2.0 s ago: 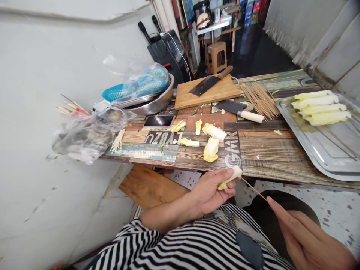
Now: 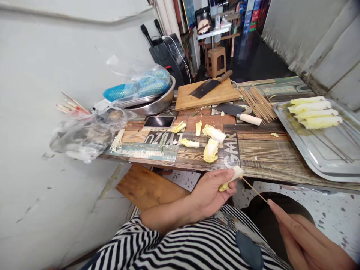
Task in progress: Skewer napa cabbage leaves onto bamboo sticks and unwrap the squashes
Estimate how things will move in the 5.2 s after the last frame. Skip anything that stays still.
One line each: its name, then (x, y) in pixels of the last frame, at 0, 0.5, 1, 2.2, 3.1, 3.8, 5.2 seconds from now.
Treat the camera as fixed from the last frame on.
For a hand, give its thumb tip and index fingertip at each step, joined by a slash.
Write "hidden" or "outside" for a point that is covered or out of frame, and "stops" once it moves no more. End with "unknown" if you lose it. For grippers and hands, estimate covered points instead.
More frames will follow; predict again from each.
napa cabbage leaf: (232, 178) (233, 177) (236, 178) (233, 181) (237, 181) (238, 182) (251, 199)
left hand: (238, 172)/(237, 174) (240, 171)/(239, 174) (243, 174)/(243, 177) (240, 176)/(240, 179) (246, 177)/(245, 182) (247, 178)/(248, 184) (220, 148)/(216, 140)

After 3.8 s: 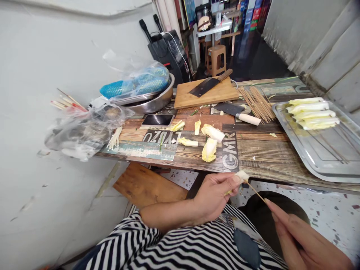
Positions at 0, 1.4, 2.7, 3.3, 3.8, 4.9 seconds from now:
bamboo skewer: (261, 198) (259, 195) (264, 183) (266, 188) (269, 192) (273, 195)
napa cabbage leaf: (236, 182) (248, 198) (253, 181) (257, 190) (259, 192) (265, 200)
broad napa cabbage leaf: (209, 150) (210, 148) (218, 155) (221, 164) (226, 171) (230, 166)
left hand: (245, 178)/(245, 184) (218, 148)/(215, 140) (231, 151)/(231, 143) (236, 164)/(232, 159) (241, 168)/(239, 169) (236, 160)/(236, 162)
right hand: (278, 223)/(269, 201) (266, 214)/(260, 199) (271, 198)/(267, 185) (275, 207)/(270, 192) (279, 209)/(271, 194) (286, 218)/(280, 202)

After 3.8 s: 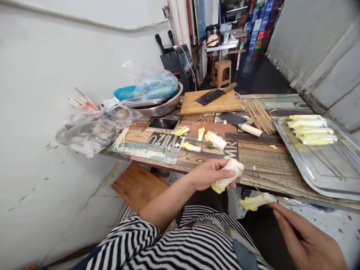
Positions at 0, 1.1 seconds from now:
napa cabbage leaf: (258, 201) (264, 210)
left hand: (241, 174)/(239, 176) (237, 167)/(237, 169)
right hand: (278, 218)/(270, 204) (284, 230)/(278, 212)

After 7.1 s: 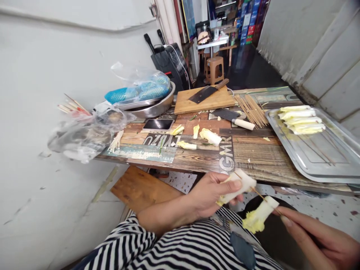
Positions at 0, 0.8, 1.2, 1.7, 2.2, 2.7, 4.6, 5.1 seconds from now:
bamboo skewer: (268, 203) (264, 199) (264, 203) (262, 199) (260, 195) (261, 199) hidden hidden
napa cabbage leaf: (260, 214) (252, 205) (252, 210) (250, 203) (248, 198) (250, 202) hidden hidden
broad napa cabbage leaf: (236, 187) (236, 187) (240, 198) (239, 191) (238, 186) (239, 190) hidden hidden
narrow napa cabbage leaf: (187, 146) (187, 146) (187, 146) (188, 146) (201, 148) (218, 166) (222, 166) (223, 164)
left hand: (246, 182)/(246, 192) (244, 176)/(244, 184) (253, 191)/(249, 194) (190, 146)/(195, 143) (208, 152)/(208, 147) (223, 163)/(226, 166) (227, 162)/(230, 166) (229, 162)/(233, 169)
right hand: (282, 223)/(274, 207) (277, 218)/(267, 202) (274, 218)/(261, 205) unknown

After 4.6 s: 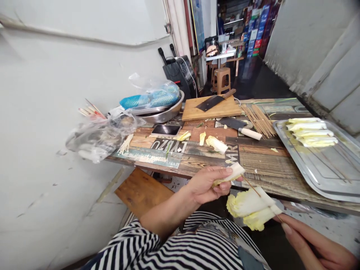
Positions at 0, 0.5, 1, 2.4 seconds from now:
narrow napa cabbage leaf: (229, 175) (231, 173) (233, 176) (250, 182)
left hand: (234, 171)/(236, 176) (236, 171)/(239, 179) (239, 174)/(242, 184) (215, 147)/(224, 140)

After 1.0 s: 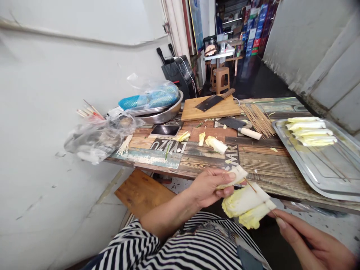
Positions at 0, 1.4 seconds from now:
narrow napa cabbage leaf: (233, 178) (250, 182)
left hand: (239, 175)/(242, 184) (214, 148)/(224, 141)

